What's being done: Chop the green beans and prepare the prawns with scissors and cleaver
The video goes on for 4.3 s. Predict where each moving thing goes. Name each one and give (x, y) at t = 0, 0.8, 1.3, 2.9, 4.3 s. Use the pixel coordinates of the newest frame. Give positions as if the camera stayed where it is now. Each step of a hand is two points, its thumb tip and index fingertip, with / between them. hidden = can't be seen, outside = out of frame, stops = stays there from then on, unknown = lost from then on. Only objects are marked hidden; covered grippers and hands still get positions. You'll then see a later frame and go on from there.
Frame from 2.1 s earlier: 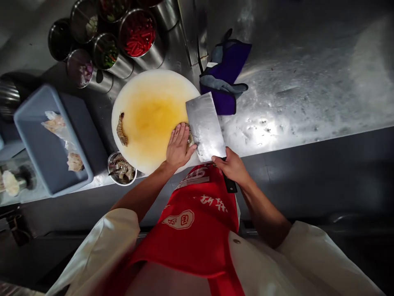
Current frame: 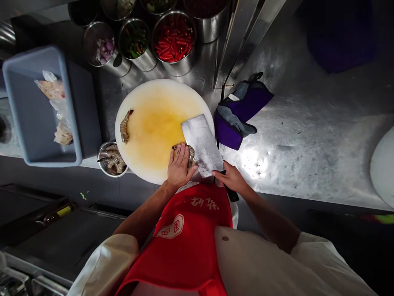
steel cleaver with black handle: (204, 150) (190, 130) (218, 139) (112, 157) (211, 155)
raw striped prawn: (189, 152) (188, 151) (184, 145) hidden hidden
raw striped prawn: (124, 127) (124, 127) (124, 127) (124, 127) (182, 144)
left hand: (196, 166)/(188, 146) (192, 164)/(190, 148) (187, 154)/(187, 145) (112, 170)/(107, 165) (185, 153)/(188, 140)
right hand: (212, 171)/(217, 170) (206, 148)/(212, 145) (221, 162)/(230, 163) (126, 177)/(127, 174) (210, 176)/(217, 174)

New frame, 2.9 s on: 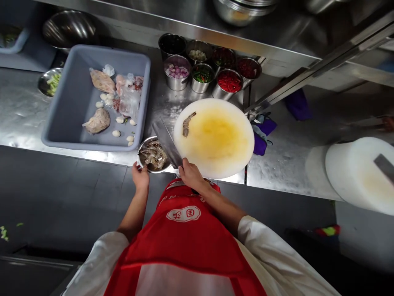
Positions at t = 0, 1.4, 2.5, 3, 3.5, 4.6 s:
steel cleaver with black handle: (169, 146) (256, 152) (251, 151) (252, 150) (252, 151) (250, 147)
raw striped prawn: (187, 124) (234, 142) (244, 152) (244, 151) (246, 153) (247, 155)
left hand: (146, 165)/(139, 161) (234, 150)/(235, 141) (244, 154)/(240, 150) (243, 156)/(242, 152) (247, 160)/(242, 150) (247, 167)/(244, 150)
right hand: (179, 167)/(180, 165) (259, 167)/(259, 168) (253, 167)/(257, 168) (254, 168)/(257, 167) (254, 168)/(258, 168) (252, 164)/(254, 164)

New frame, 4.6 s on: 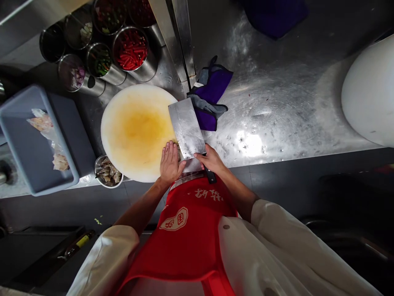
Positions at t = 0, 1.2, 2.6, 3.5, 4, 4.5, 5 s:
steel cleaver with black handle: (188, 133) (192, 143) (199, 148) (188, 133) (177, 128) (178, 130) (182, 136)
right hand: (193, 155)/(199, 151) (201, 166)/(207, 164) (211, 166)/(215, 162) (205, 148)/(208, 143) (190, 141)/(194, 134) (192, 145)/(195, 142) (193, 154)/(200, 151)

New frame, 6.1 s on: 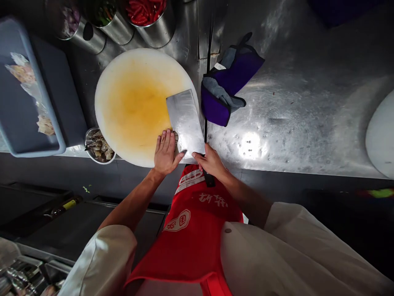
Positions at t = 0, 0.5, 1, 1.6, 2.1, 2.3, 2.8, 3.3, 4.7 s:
steel cleaver with black handle: (187, 129) (181, 119) (188, 128) (183, 123) (183, 123) (181, 121) (182, 122) (178, 120) (197, 134)
raw striped prawn: (175, 137) (174, 137) (172, 137) (173, 138) (173, 137) (173, 137) (174, 137) (173, 137) (93, 146)
left hand: (183, 155)/(173, 132) (183, 155)/(174, 132) (181, 148)/(169, 131) (182, 147)/(170, 131) (180, 147)/(171, 131) (181, 147)/(171, 131) (181, 147)/(170, 132) (180, 147)/(170, 132) (99, 144)/(99, 142)
right hand: (192, 152)/(198, 151) (188, 142)/(196, 140) (189, 151)/(196, 151) (192, 145)/(199, 144) (194, 144)/(202, 142) (195, 143)/(203, 141) (195, 141)/(201, 137) (193, 140)/(199, 135) (195, 158)/(207, 153)

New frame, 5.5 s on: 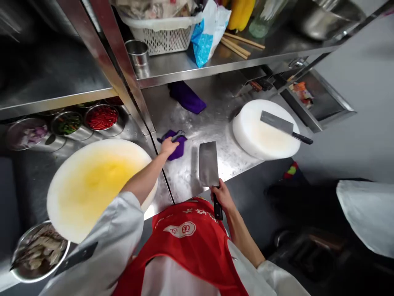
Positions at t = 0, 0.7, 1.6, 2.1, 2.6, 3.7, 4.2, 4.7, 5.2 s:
steel cleaver with black handle: (210, 170) (185, 151) (205, 153) (191, 159) hidden (206, 155) (202, 158) (191, 157) (204, 158)
purple and grey cloth: (175, 145) (169, 165) (161, 151) (118, 176) (146, 172) (134, 184) (113, 179) (76, 219) (146, 169)
left hand: (178, 143)/(175, 140) (173, 172)/(169, 166) (148, 145)/(162, 140) (118, 167)/(112, 157) (155, 173)/(156, 166) (131, 183)/(126, 167) (128, 180)/(120, 171) (87, 221)/(68, 217) (149, 170)/(141, 156)
right hand: (209, 186)/(212, 184) (193, 168)/(195, 165) (206, 167)/(210, 169) (199, 174)/(206, 175) unknown

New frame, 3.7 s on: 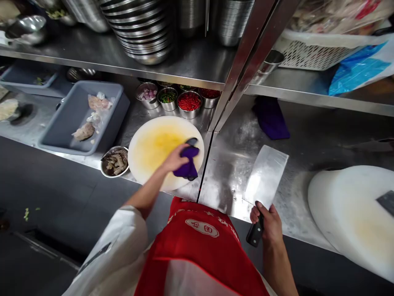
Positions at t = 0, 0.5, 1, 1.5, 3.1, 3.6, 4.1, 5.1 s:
steel cleaver with black handle: (265, 184) (257, 184) (245, 174) (258, 185) hidden hidden hidden hidden
small steel bowl of prawns: (115, 162) (115, 162) (115, 162) (115, 162) (115, 162) (115, 162) (115, 162) (100, 186)
purple and grey cloth: (188, 161) (173, 147) (141, 157) (201, 157) (147, 169) (132, 168) stops
left hand: (184, 158)/(187, 145) (180, 155)/(179, 145) (145, 162)/(138, 152) (201, 158)/(202, 144) (144, 163)/(156, 154) (116, 181)/(121, 182) (132, 238)/(133, 239) (125, 226)/(130, 223)
right hand: (255, 202)/(261, 206) (248, 198)/(257, 205) (239, 190)/(245, 195) (252, 200)/(255, 204) unknown

